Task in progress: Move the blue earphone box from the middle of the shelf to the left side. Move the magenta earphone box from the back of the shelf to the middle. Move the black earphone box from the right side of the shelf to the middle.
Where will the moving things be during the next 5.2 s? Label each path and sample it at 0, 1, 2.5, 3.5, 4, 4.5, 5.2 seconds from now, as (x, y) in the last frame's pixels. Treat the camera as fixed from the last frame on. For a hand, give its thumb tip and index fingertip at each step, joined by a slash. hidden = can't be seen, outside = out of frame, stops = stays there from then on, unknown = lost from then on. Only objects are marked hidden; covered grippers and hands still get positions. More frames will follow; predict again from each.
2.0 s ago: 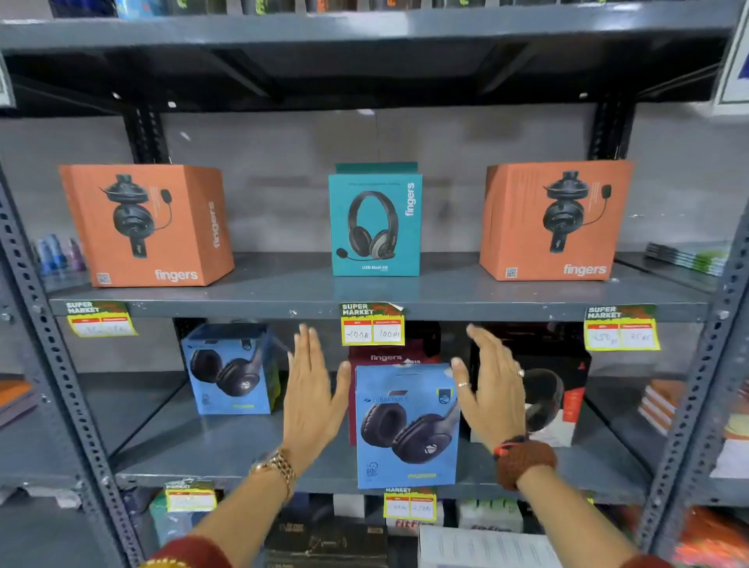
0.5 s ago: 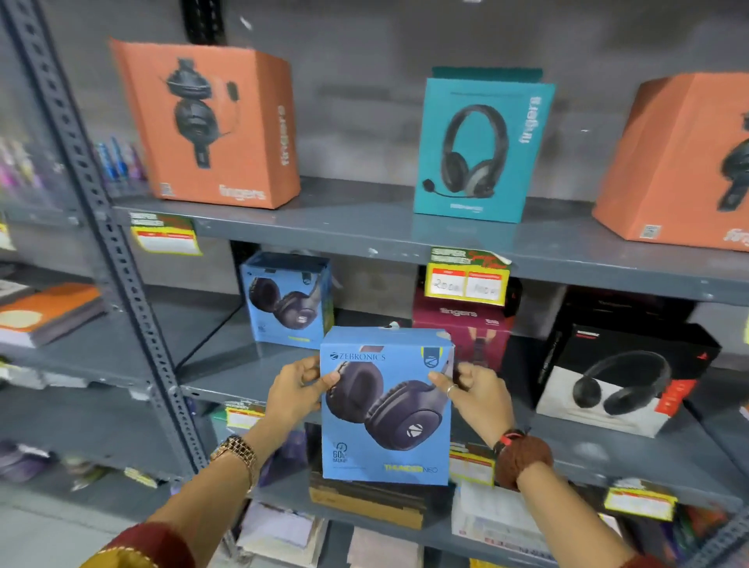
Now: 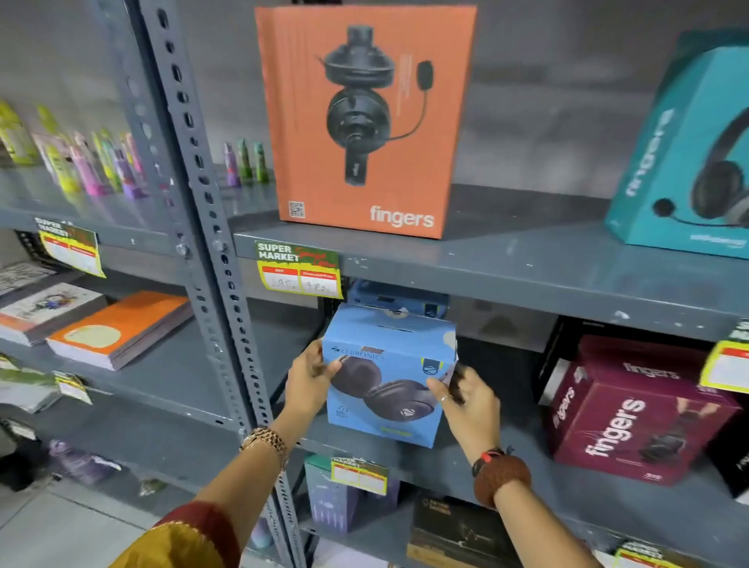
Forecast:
blue Zebronics headphone box: (387, 377) (354, 368) stops
magenta Fingers headphone box: (638, 412) (638, 412) (649, 481) (501, 391) stops
black and white headphone box: (733, 457) (733, 457) (733, 457) (733, 457) (733, 457) (714, 428) outside
left hand: (337, 361)/(336, 342) (445, 450)/(448, 444) (625, 460)/(570, 421) (496, 427)/(473, 405) outside/(696, 465) outside outside
right hand: (429, 382)/(439, 370) (629, 502)/(627, 484) outside/(714, 429) (681, 444)/(627, 434) outside outside outside

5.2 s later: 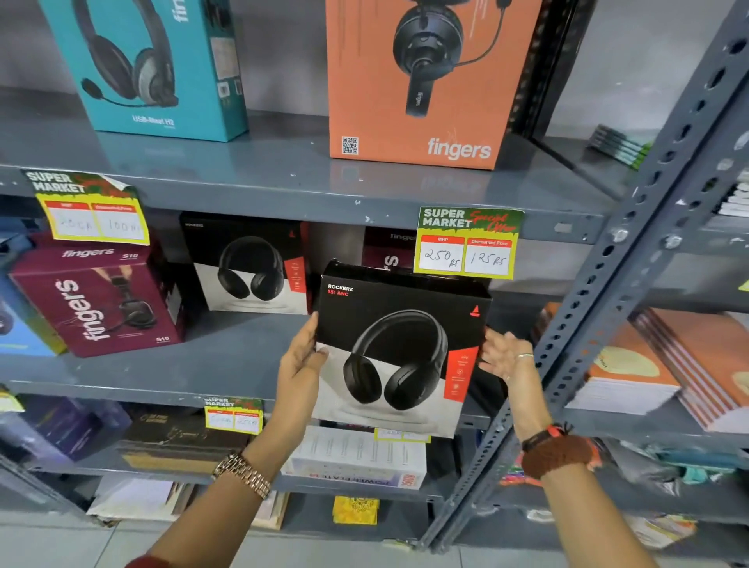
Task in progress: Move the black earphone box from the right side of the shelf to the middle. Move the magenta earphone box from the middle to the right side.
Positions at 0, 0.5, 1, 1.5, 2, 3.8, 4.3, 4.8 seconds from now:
magenta Fingers headphone box: (103, 296) (103, 296) (103, 296) (103, 296) (112, 289) (401, 322) (411, 325) (411, 325)
black and white headphone box: (398, 354) (357, 353) (269, 305) (240, 309) (228, 305) stops
left hand: (323, 351)/(320, 313) (259, 361)/(263, 317) (151, 321)/(163, 285) (111, 323)/(122, 293) outside/(0, 275) (340, 296)/(373, 297) (325, 303)/(338, 299) (120, 305)/(130, 307)
right hand: (484, 333)/(477, 334) (437, 330)/(425, 323) (329, 336)/(336, 329) (226, 287)/(269, 271) (82, 259)/(127, 243) unknown

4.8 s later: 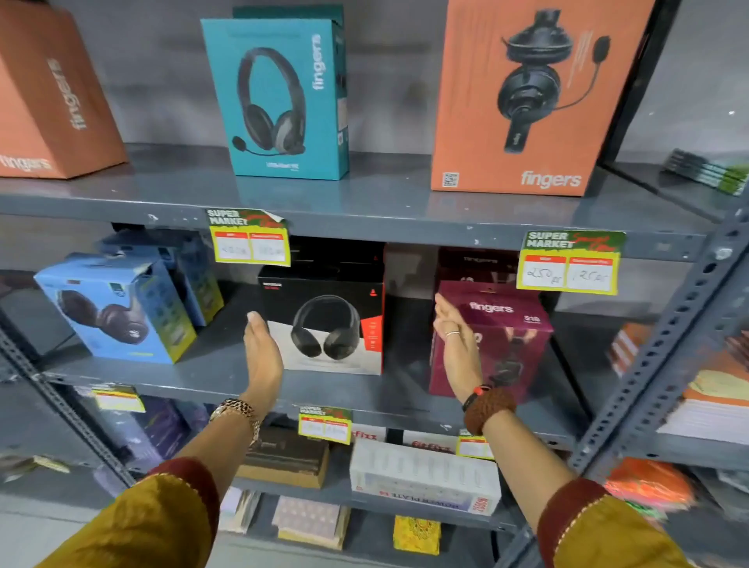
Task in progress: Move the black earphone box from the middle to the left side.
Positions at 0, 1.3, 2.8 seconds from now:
left hand: (250, 316)/(248, 319) (161, 323)/(182, 332) outside
right hand: (440, 319)/(435, 293) (316, 353)/(315, 353) (63, 287)/(85, 262)

